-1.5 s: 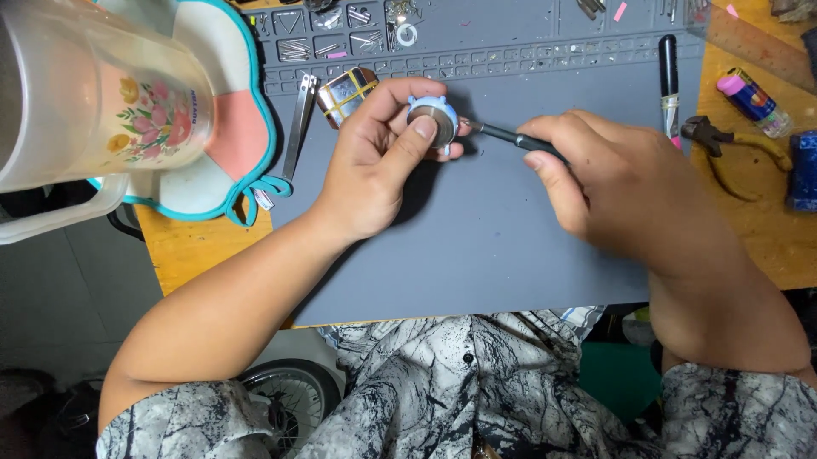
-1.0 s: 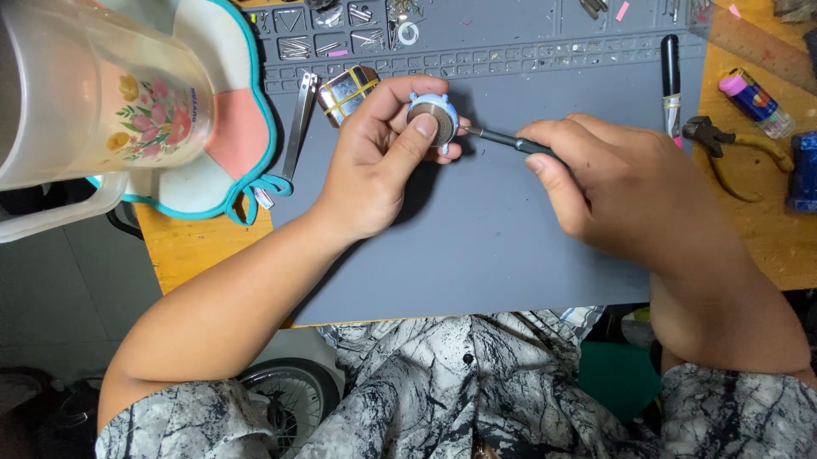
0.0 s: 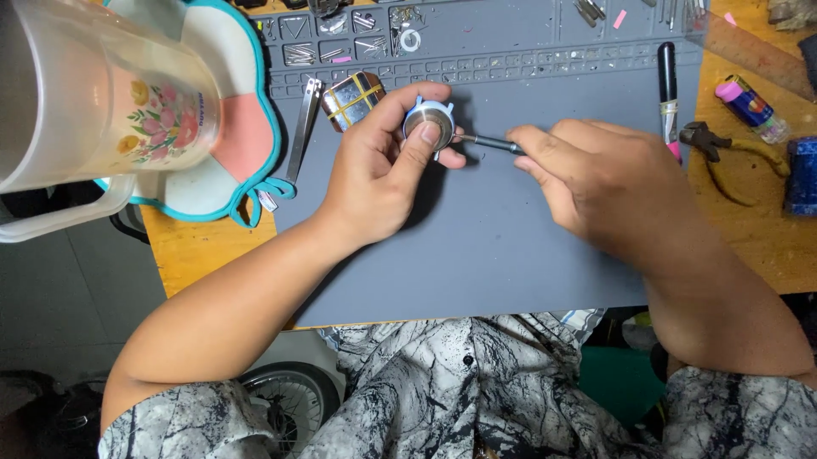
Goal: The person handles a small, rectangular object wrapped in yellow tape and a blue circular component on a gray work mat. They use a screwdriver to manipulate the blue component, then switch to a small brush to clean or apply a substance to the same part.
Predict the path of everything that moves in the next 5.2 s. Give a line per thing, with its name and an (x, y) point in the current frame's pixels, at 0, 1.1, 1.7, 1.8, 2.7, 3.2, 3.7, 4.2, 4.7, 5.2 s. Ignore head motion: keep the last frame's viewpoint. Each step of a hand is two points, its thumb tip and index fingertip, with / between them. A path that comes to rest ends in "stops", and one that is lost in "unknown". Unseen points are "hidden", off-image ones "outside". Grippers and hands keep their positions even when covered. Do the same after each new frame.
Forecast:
light blue round watch case: (429, 125) (442, 149) (442, 146) (445, 144) (449, 146) stops
dark precision screwdriver: (514, 147) (611, 79) (756, 10) (789, 3) hidden hidden hidden hidden hidden hidden
pink-bristled brush with black handle: (669, 103) (669, 103) (669, 103) (669, 103) (705, 104) (696, 99) stops
left hand: (436, 128)/(445, 94) (457, 159)/(462, 139) (457, 156)/(463, 136) (459, 154)/(464, 135) (463, 156)/(468, 137) stops
right hand: (525, 156)/(514, 141) (590, 51)/(574, 51) outside outside/(777, 28) (726, 28)/(738, 5) (729, 13)/(744, 8) outside outside/(750, 22) outside (739, 20)/outside

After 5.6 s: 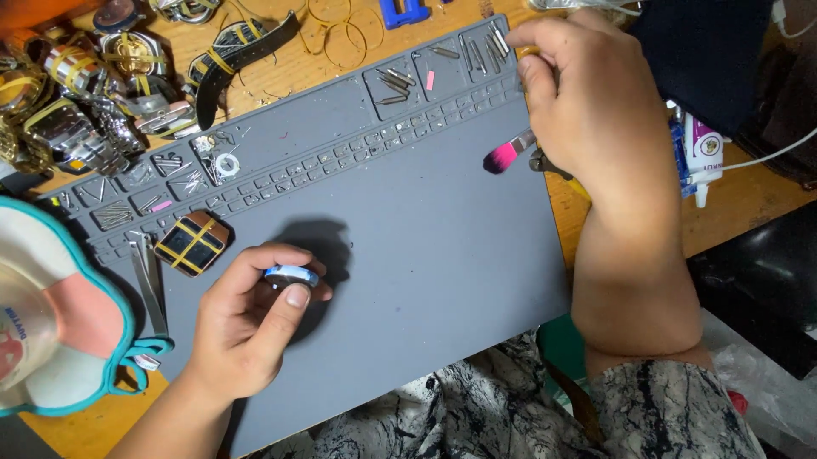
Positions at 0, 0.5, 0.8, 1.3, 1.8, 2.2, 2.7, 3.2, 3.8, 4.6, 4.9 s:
light blue round watch case: (291, 279) (289, 275) (290, 274) (291, 274) (295, 272) (290, 283) (270, 294) (281, 337) (258, 350) (243, 345) (256, 346)
dark precision screwdriver: hidden hidden hidden hidden hidden hidden (448, 291) (407, 306) (390, 310) (363, 264) (355, 281)
small metal screwdriver bit: hidden hidden hidden hidden hidden hidden (389, 237) (331, 320) (298, 329) (275, 316) (304, 302)
left hand: (302, 292)/(305, 264) (294, 288)/(300, 260) (296, 287)/(301, 259) (297, 287)/(303, 258) (304, 288)/(309, 256) (301, 293)/(303, 262) (281, 299)/(281, 277) (317, 321)/(324, 306) (304, 338)/(302, 328) (278, 323)/(276, 315) (288, 322)/(287, 319)
right hand: (532, 61)/(512, 35) (539, 62)/(507, 38) (540, 56)/(525, 34) (537, 60)/(525, 49) (502, 57)/(516, 69) (513, 64)/(519, 86) (392, 255)/(356, 201) (348, 321)/(335, 286) (354, 316)/(323, 277) (367, 274)/(338, 251) (365, 293)/(333, 265)

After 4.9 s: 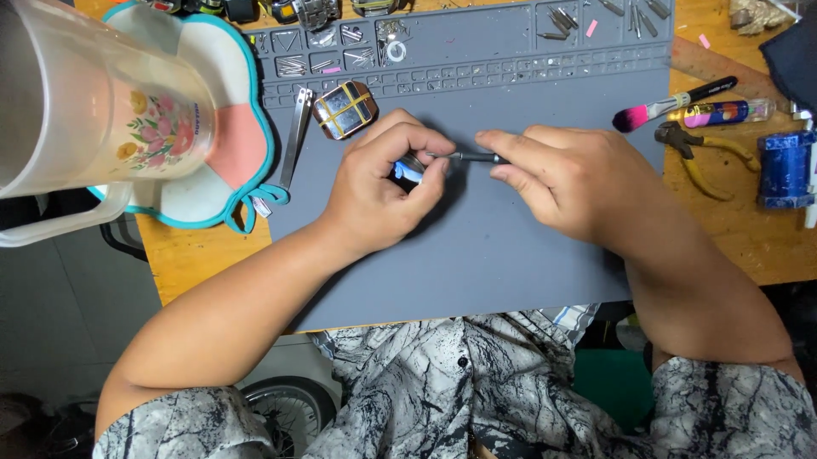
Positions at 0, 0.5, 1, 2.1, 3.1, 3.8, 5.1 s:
light blue round watch case: (408, 172) (418, 182) (408, 130) (408, 131) (416, 142) (410, 143) (414, 179)
dark precision screwdriver: (495, 158) (497, 172) (508, 145) (504, 157) (505, 173) (491, 167) (495, 195)
small metal screwdriver bit: (453, 156) (450, 167) (453, 131) (445, 144) (449, 157) (443, 158) (448, 187)
left hand: (443, 159)/(447, 153) (453, 174)/(460, 165) (414, 134)/(428, 107) (416, 135)/(433, 104) (411, 149)/(436, 126) (407, 148)/(430, 126) (414, 183)/(439, 167)
right hand: (501, 172)/(480, 138) (496, 188)/(481, 157) (524, 162)/(494, 126) (524, 162)/(499, 151) (512, 163)/(495, 197) (499, 167)/(474, 164) (509, 193)/(487, 223)

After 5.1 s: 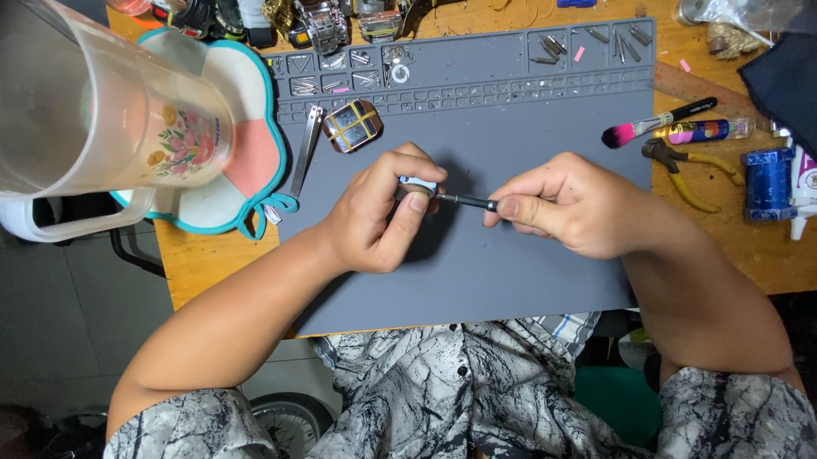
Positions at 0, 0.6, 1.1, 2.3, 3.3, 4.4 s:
light blue round watch case: (416, 189) (416, 159) (422, 159) (395, 138) stops
dark precision screwdriver: (492, 205) (493, 183) (518, 183) (512, 152) stops
small metal screwdriver bit: (448, 198) (448, 172) (450, 170) (427, 145) stops
left hand: (416, 191)/(438, 178) (413, 164)/(435, 146) (420, 162)/(440, 147) (401, 136)/(413, 117) stops
right hand: (504, 204)/(484, 232) (497, 182)/(471, 180) (502, 184)/(492, 170) (527, 130)/(547, 196) (516, 148)/(513, 140) (523, 142)/(517, 140)

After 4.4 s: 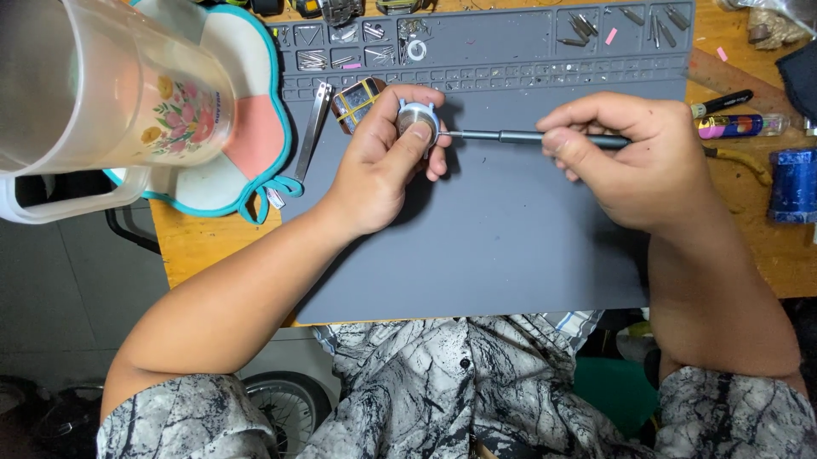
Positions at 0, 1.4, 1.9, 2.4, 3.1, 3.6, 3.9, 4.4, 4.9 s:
light blue round watch case: (417, 124) (417, 127) (417, 126) (417, 128) (445, 177) hidden hidden hidden (473, 126)
dark precision screwdriver: (539, 136) (544, 142) (545, 143) (547, 140) (619, 83) (622, 87) (632, 89) (625, 91) (653, 82)
small metal screwdriver bit: (453, 134) (456, 139) (457, 139) (456, 136) (545, 68) (544, 72) (558, 73) (557, 73) (569, 54)
left hand: (423, 120)/(438, 104) (440, 137)/(441, 106) (443, 138)/(441, 110) (429, 130)/(438, 104) (484, 186)/(465, 191) (504, 160)/(514, 71) (514, 130)/(534, 57) (507, 131)/(529, 60) (506, 127)/(507, 90)
right hand: (553, 133)/(546, 130) (548, 143)/(550, 133) (544, 146)/(552, 138) (549, 142)/(556, 135) (629, 87)/(633, 80) (629, 86)/(623, 88) (632, 87)/(628, 93) (642, 83)/(631, 97) (684, 74)/(669, 90)

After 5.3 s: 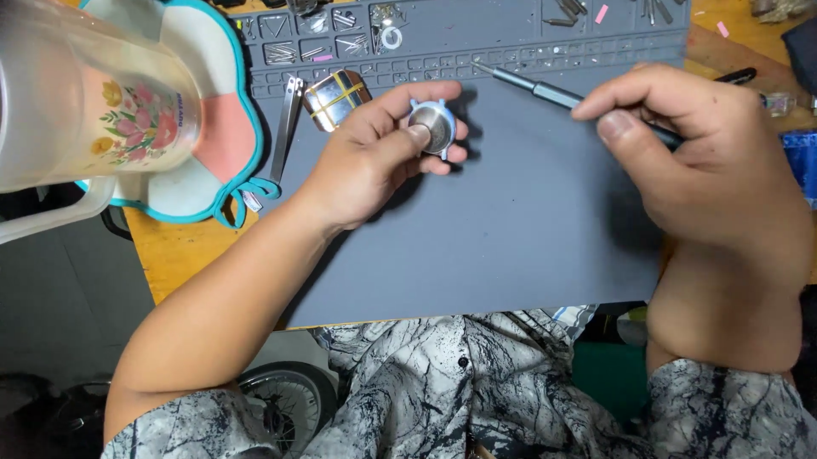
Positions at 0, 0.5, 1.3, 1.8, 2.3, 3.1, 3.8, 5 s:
light blue round watch case: (431, 128) (432, 179) (441, 186) (440, 183) (439, 188) (414, 173) hidden (429, 138)
dark precision screwdriver: (577, 103) (513, 180) (650, 44) hidden hidden hidden (480, 147) (482, 159)
small metal screwdriver bit: (485, 69) (458, 159) outside hidden hidden hidden hidden hidden
left hand: (429, 133)/(455, 93) (443, 148)/(480, 120) (469, 200)/(489, 175) (469, 195)/(486, 174) (468, 200)/(485, 177) (445, 160)/(452, 169) (435, 151)/(450, 154) (420, 125)/(443, 107)
right hand: (613, 114)/(585, 116) (524, 197)/(496, 162) (626, 7)/(602, 11) (560, 42)/(561, 19) (562, 33)/(555, 29) (469, 164)/(461, 152) (496, 146)/(474, 124) (495, 167)/(475, 146)

